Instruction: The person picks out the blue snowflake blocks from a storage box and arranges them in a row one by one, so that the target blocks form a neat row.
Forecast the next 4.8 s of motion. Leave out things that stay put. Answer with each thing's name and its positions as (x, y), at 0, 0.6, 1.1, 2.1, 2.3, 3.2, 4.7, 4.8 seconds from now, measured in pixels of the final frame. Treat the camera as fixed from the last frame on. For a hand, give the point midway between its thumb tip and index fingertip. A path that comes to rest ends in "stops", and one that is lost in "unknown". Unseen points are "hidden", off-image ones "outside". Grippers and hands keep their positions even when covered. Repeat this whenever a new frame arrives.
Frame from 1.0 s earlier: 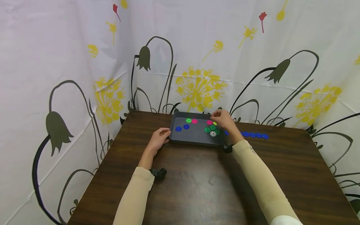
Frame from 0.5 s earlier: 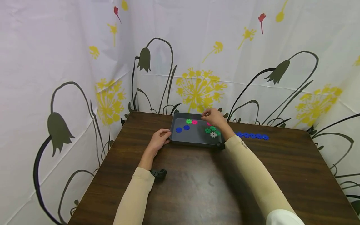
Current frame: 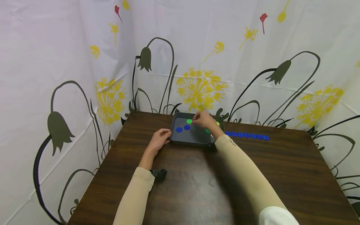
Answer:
blue snowflake block: (187, 128) (187, 128) (186, 128) (187, 127) (188, 127) (204, 126) (244, 124) (247, 124)
right hand: (186, 121) (180, 124) (180, 127) (182, 126) (184, 125) (198, 125) (239, 122) (242, 123)

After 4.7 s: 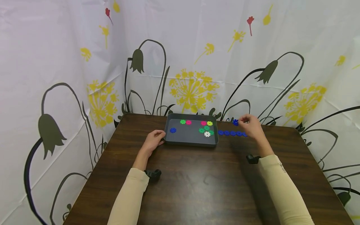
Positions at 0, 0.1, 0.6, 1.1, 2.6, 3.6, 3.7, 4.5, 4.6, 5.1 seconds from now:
blue snowflake block: (236, 122) (239, 123) (253, 125) (264, 131) (264, 135) stops
right hand: (231, 121) (234, 122) (248, 124) (260, 129) (258, 132) (214, 117) (209, 116) (186, 120) (183, 120) (172, 124)

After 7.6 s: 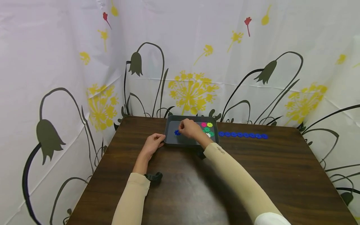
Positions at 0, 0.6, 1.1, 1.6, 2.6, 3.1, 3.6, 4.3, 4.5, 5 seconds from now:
blue snowflake block: (177, 133) (184, 132) (196, 131) (209, 128) (238, 129) (261, 127) (271, 131) (271, 134) stops
right hand: (173, 131) (180, 131) (191, 130) (204, 127) (234, 129) (255, 126) (265, 132) (266, 135) stops

